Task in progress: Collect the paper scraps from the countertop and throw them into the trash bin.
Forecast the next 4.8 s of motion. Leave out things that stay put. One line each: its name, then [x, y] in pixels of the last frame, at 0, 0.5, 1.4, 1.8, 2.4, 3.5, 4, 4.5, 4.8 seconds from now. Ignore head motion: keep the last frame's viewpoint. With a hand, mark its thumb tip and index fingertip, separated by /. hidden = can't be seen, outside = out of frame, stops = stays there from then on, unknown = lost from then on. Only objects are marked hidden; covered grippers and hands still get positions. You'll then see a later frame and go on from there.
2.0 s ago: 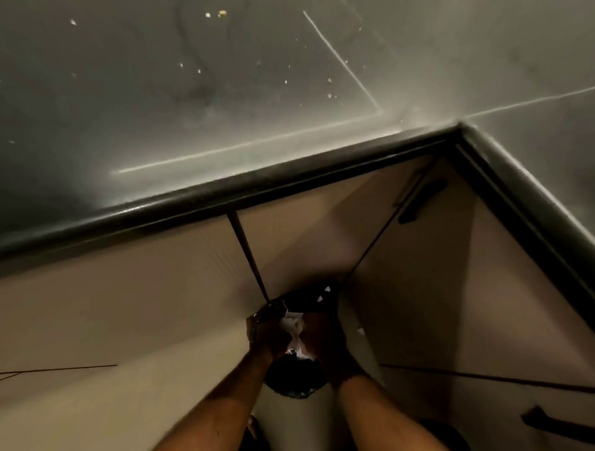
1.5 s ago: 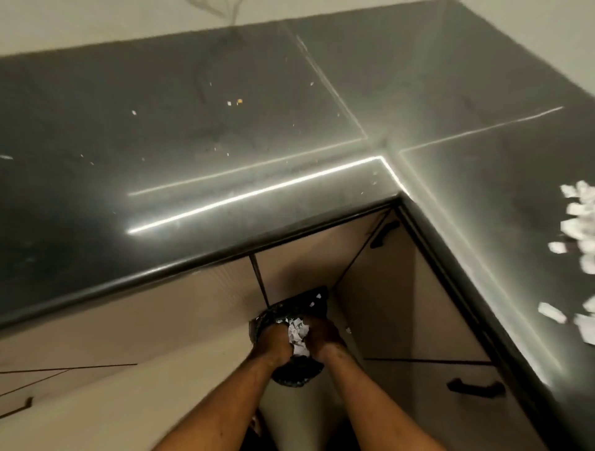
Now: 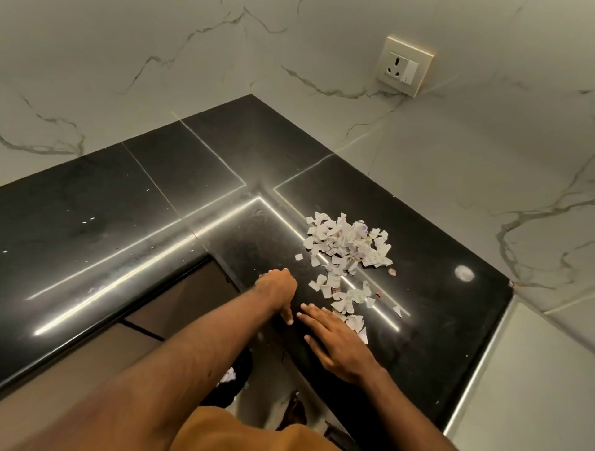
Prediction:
large pile of white paper scraps: [346, 249] [346, 249] [338, 252] [329, 265] [327, 270] [333, 299] [330, 298] [337, 300] [339, 300]
left hand: [291, 323]/[286, 279] [292, 319]/[293, 285] [296, 319]/[292, 288] [297, 321]/[290, 292] [296, 320]/[292, 292] [297, 318]/[289, 289] [294, 300]/[286, 252] [333, 327]/[331, 270] [331, 328]/[329, 272]
right hand: [309, 330]/[302, 306] [372, 291]/[394, 275] [377, 238]/[382, 229] [370, 256]/[357, 250] [335, 215]/[326, 217] [327, 239]/[311, 247] [348, 270]/[345, 259] [363, 336]/[359, 280] [366, 328]/[367, 278]

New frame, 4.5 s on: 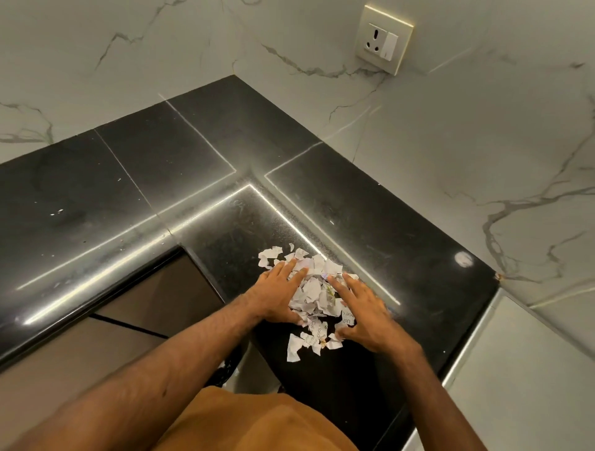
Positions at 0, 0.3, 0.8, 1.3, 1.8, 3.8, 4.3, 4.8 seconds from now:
large pile of white paper scraps: [314, 293] [317, 294] [320, 294] [324, 294] [327, 285] [204, 354] [210, 363] [210, 363]
left hand: [303, 323]/[305, 263] [301, 324]/[303, 266] [310, 314]/[314, 270] [308, 297]/[314, 285] [311, 284]/[315, 285] [181, 354]/[182, 347] [166, 362]/[165, 357] [166, 321]/[171, 315]
right hand: [334, 333]/[331, 275] [338, 324]/[341, 273] [335, 313]/[324, 267] [333, 298]/[323, 285] [335, 291]/[328, 285] unknown

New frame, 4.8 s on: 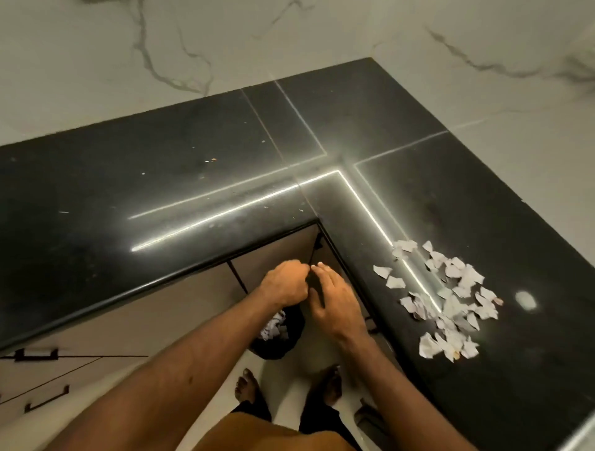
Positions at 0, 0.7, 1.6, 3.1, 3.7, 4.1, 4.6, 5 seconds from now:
bunch of white paper scraps: [448, 298] [448, 298] [430, 283] [424, 309] [416, 300] [429, 307] [431, 308] [426, 306]
left hand: [307, 285]/[306, 280] [391, 300]/[377, 254] [394, 301]/[382, 269] [392, 301]/[378, 264] [404, 302]/[404, 255] [439, 323]/[432, 273] [437, 344]/[432, 278] [434, 340]/[432, 280]
right hand: [313, 289]/[316, 266] [415, 332]/[447, 299] [492, 274]/[503, 261] [426, 269]/[405, 268] [477, 291]/[462, 275] [472, 362]/[489, 311] [482, 316]/[485, 288] [470, 322]/[471, 296]

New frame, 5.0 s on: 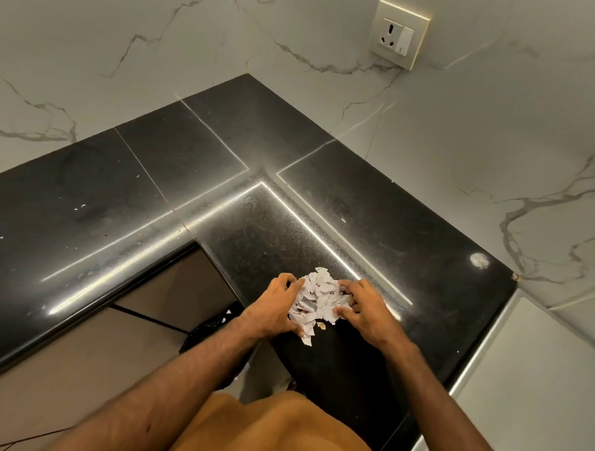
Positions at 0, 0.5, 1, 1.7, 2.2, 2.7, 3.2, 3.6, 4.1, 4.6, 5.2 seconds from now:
bunch of white paper scraps: [319, 299] [321, 296] [318, 299] [317, 292] [315, 291] [324, 286] [281, 281] [184, 306] [191, 334] [201, 344] [167, 369]
left hand: [306, 334]/[303, 276] [312, 328]/[306, 274] [310, 333]/[316, 272] [314, 303]/[313, 277] [306, 302]/[309, 275] [321, 284]/[321, 277] [274, 280]/[278, 277] [175, 312]/[180, 310] [191, 336]/[189, 336] [197, 348]/[193, 341] [167, 340]/[171, 335]
right hand: [334, 309]/[336, 282] [336, 314]/[339, 281] [312, 328]/[323, 267] [314, 305]/[320, 271] [329, 298]/[320, 278] [333, 283]/[325, 279] [290, 280]/[282, 278] [193, 304]/[189, 305] [193, 328]/[198, 325] [201, 347]/[215, 335] [171, 339]/[170, 337]

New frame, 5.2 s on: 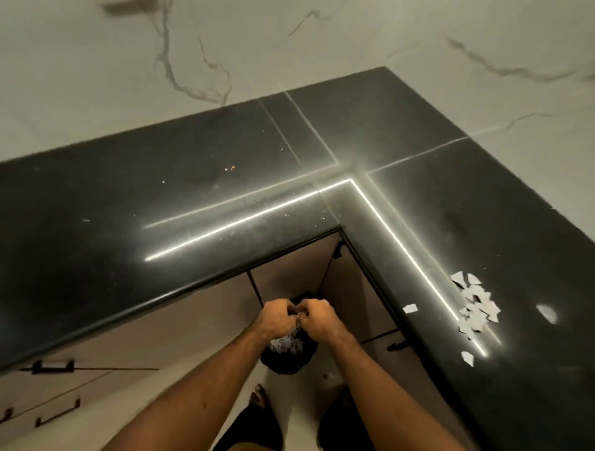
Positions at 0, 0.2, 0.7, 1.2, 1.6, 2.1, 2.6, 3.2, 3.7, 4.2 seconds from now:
small bunch of white paper scraps: [475, 307] [475, 307] [475, 307] [479, 299] [445, 293] [452, 308] [428, 296] [431, 294] [428, 285] [438, 272]
left hand: [296, 316]/[295, 311] [318, 301]/[321, 294] [401, 304]/[399, 298] [397, 281]/[390, 282] [387, 283]/[389, 285] [380, 274]/[376, 273] [390, 282]/[378, 272] [434, 317]/[426, 278] [426, 290]/[424, 287] [433, 270]/[436, 271]
right hand: [301, 316]/[296, 313] [329, 307]/[323, 296] [416, 323]/[422, 292] [463, 308]/[505, 282] [442, 294]/[444, 264] [459, 326]/[482, 295] [432, 292]/[431, 264] [431, 310]/[430, 275] [436, 288]/[433, 289] [441, 272]/[440, 275]

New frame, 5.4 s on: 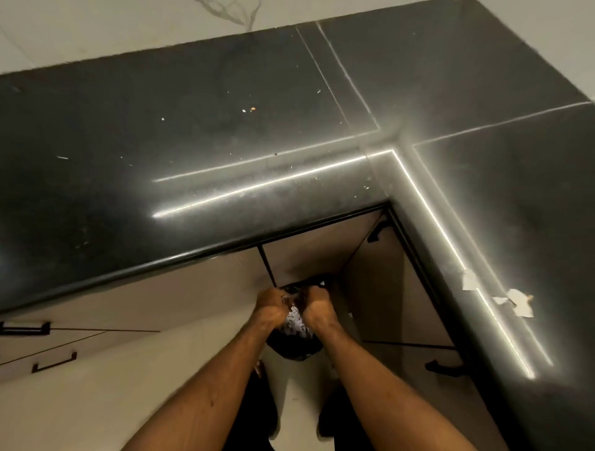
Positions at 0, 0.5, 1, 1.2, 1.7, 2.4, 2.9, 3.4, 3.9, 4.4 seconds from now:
few white paper scraps: [514, 300] [514, 300] [514, 300] [514, 300] [472, 289] [439, 295] [416, 290] [405, 293] [407, 297] [404, 300]
left hand: [286, 300]/[290, 307] [287, 320]/[290, 308] [314, 304]/[322, 295] [362, 304]/[370, 294] [419, 272]/[424, 270] [411, 282]/[420, 270] [402, 283]/[414, 270] [398, 287]/[414, 271] [411, 280]/[427, 275] [412, 283]/[422, 280]
right hand: [307, 303]/[307, 299] [294, 317]/[302, 309] [329, 279]/[326, 269] [392, 278]/[381, 264] [511, 321]/[528, 278] [484, 319]/[476, 274] [460, 327]/[456, 285] [489, 346]/[508, 304] [488, 339]/[489, 294] [461, 338]/[449, 296]

